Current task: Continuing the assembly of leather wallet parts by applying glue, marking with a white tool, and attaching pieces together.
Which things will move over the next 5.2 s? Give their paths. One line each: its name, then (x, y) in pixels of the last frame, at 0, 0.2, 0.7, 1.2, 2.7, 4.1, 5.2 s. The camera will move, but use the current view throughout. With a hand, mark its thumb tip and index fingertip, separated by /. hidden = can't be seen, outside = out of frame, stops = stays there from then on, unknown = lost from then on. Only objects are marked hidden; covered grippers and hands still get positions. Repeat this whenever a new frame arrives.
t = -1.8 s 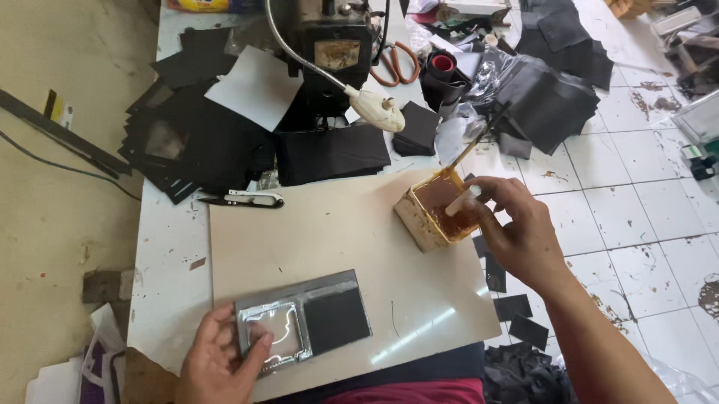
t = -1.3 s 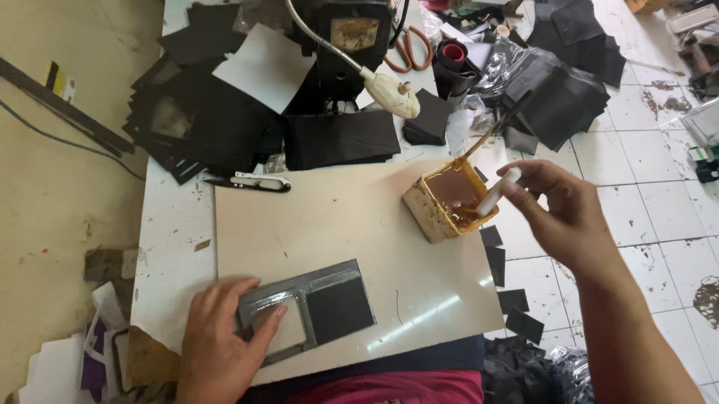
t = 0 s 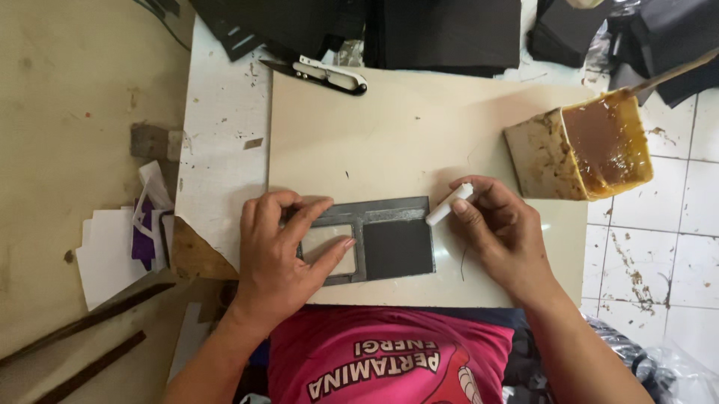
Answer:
black wallet panel with clear window: (362, 240) (364, 240) (364, 242) (367, 239) (364, 245) (365, 204) (363, 206)
white glue applicator stick: (449, 204) (450, 231) (475, 270) (385, 226) (632, 260) (407, 221) (418, 244)
left hand: (351, 244)/(331, 208) (351, 244)/(331, 208) (351, 244)/(330, 210) (346, 247)/(325, 206) (333, 245)/(341, 224) (375, 189)/(382, 110) (375, 191)/(377, 111)
right hand: (458, 212)/(452, 196) (459, 237)/(453, 221) (484, 278)/(477, 261) (396, 234)/(389, 223) (656, 268)/(667, 249) (421, 234)/(401, 231) (432, 253)/(414, 243)

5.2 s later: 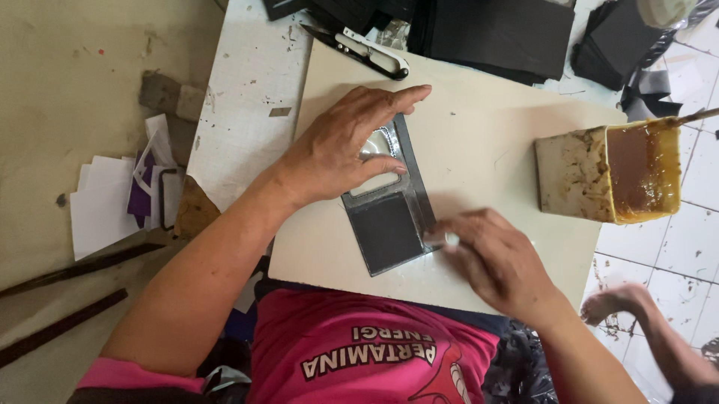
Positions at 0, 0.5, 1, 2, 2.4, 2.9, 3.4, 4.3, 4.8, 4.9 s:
black wallet panel with clear window: (383, 194) (384, 193) (407, 241) (374, 227) stops
white glue applicator stick: (442, 240) (448, 263) (597, 264) (566, 239) (554, 234) (562, 235) (563, 238) (570, 244) stops
black rectangular lining sheet: (500, 36) (500, 36) (500, 36) (500, 36) (503, 22) (497, 27) (511, 34) (419, 273) (416, 263) (416, 263)
left hand: (402, 181)/(424, 97) (402, 180)/(426, 94) (387, 216)/(394, 144) (505, 65)/(551, 50) (521, 61)/(516, 55) (497, 60)/(491, 62) (510, 60)/(502, 57) (396, 269)/(385, 284) (392, 254)/(373, 270) (391, 253)/(372, 270)
right hand: (454, 251)/(437, 239) (462, 281)/(452, 261) (604, 287)/(617, 262) (582, 265)/(586, 253) (563, 258)/(577, 240) (570, 264)/(590, 246) (570, 269)/(592, 252) (454, 267)/(500, 218) (447, 253)/(493, 205) (446, 251)/(489, 206)

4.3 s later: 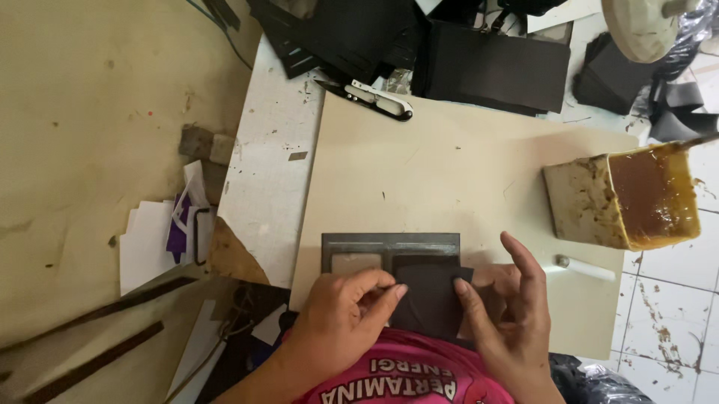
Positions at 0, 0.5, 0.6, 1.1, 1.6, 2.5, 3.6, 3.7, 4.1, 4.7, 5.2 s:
black wallet panel with clear window: (389, 251) (389, 251) (389, 251) (389, 251) (389, 251) (389, 251) (386, 281) (384, 262) (395, 280) (388, 283) (384, 261)
black rectangular lining sheet: (428, 301) (427, 290) (426, 291) (426, 283) (426, 284) (424, 288) (426, 292) (436, 297) (428, 304) stops
left hand: (405, 298)/(396, 312) (403, 282)/(386, 299) (403, 282)/(385, 298) (403, 284)/(386, 299) (403, 283)/(384, 297) (420, 313)/(402, 261) (384, 291)/(404, 255) (425, 326)/(429, 263) outside (371, 305)/(374, 282) (401, 297)/(400, 262)
right hand: (465, 294)/(507, 245) (458, 280)/(499, 232) (457, 278)/(496, 233) (457, 262)/(519, 211) (455, 261)/(511, 208) (453, 260)/(506, 204) (418, 316)/(447, 239) (442, 274)/(480, 211) (408, 278)/(431, 209) (447, 246)/(495, 170) (422, 257)/(449, 191)

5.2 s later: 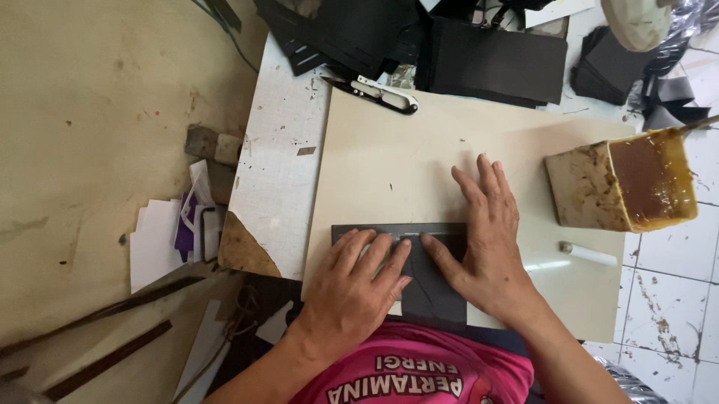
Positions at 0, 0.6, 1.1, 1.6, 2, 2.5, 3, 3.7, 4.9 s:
black wallet panel with clear window: (393, 248) (398, 239) (409, 261) (396, 265) (395, 265) (429, 318) (431, 216) (419, 214) (419, 212)
white glue applicator stick: (589, 254) (589, 254) (589, 254) (577, 252) outside (686, 174) (690, 185) (493, 216) (468, 222)
black rectangular lining sheet: (433, 285) (435, 280) (440, 282) (440, 282) (440, 282) (430, 342) (370, 246) (375, 252) (376, 252)
left hand: (410, 285)/(408, 250) (407, 281)/(408, 248) (398, 278)/(396, 243) (359, 264)/(335, 238) (350, 264)/(332, 240) (387, 291)/(378, 227) (430, 167)/(432, 142) (415, 236)/(420, 149) (411, 236)/(420, 150)
right hand: (430, 245)/(455, 180) (455, 241)/(482, 181) (516, 256)/(532, 209) (592, 276)/(577, 254) outside (713, 190)/(705, 166) (708, 189)/(701, 165) (501, 225)/(495, 199) (471, 234)/(470, 214)

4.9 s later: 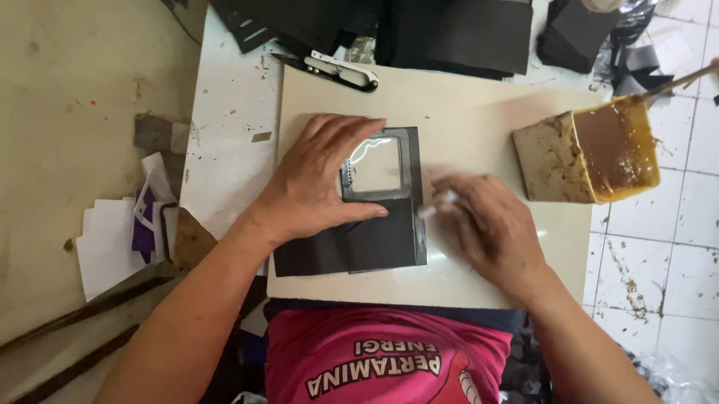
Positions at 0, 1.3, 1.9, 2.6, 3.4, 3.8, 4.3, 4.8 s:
black wallet panel with clear window: (384, 198) (389, 203) (389, 201) (384, 200) (389, 204) (370, 223) (367, 229) (368, 228)
white glue applicator stick: (438, 204) (630, 147) (671, 189) (435, 184) (441, 265) (515, 229) (465, 184) (487, 193)
black rectangular lining sheet: (346, 241) (346, 244) (348, 242) (346, 243) (348, 242) (402, 265) stops
left hand: (381, 222)/(384, 131) (385, 222)/(385, 131) (385, 220)/(384, 134) (381, 226)/(383, 134) (388, 206)/(395, 109) (323, 226)/(317, 229) (346, 246)/(329, 194) (345, 246)/(329, 198)
right hand: (442, 217)/(439, 196) (645, 157)/(639, 140) (673, 197)/(663, 176) (442, 189)/(436, 169) (451, 276)/(445, 254) (523, 233)/(521, 209) (479, 194)/(477, 174) (501, 200)/(500, 180)

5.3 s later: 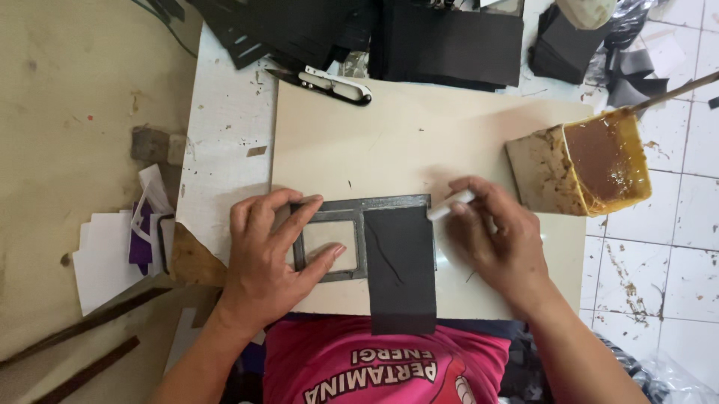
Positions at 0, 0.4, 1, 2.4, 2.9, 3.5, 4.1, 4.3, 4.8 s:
white glue applicator stick: (451, 204) (447, 259) (400, 228) (638, 255) (547, 216) (661, 174) (668, 168) (615, 195) (382, 202)
left hand: (342, 254)/(322, 207) (342, 252)/(321, 207) (341, 256)/(317, 207) (341, 257)/(324, 209) (382, 336)/(399, 317) (367, 334)/(350, 290) (365, 326)/(349, 286) (364, 327)/(343, 293) (363, 317)/(345, 291)
right hand: (458, 215)/(456, 199) (459, 271)/(453, 251) (413, 236)/(411, 220) (621, 271)/(654, 241) (550, 251)/(531, 233) (678, 184)/(708, 167) (674, 177)/(699, 154) (628, 205)/(633, 180) (389, 208)/(393, 193)

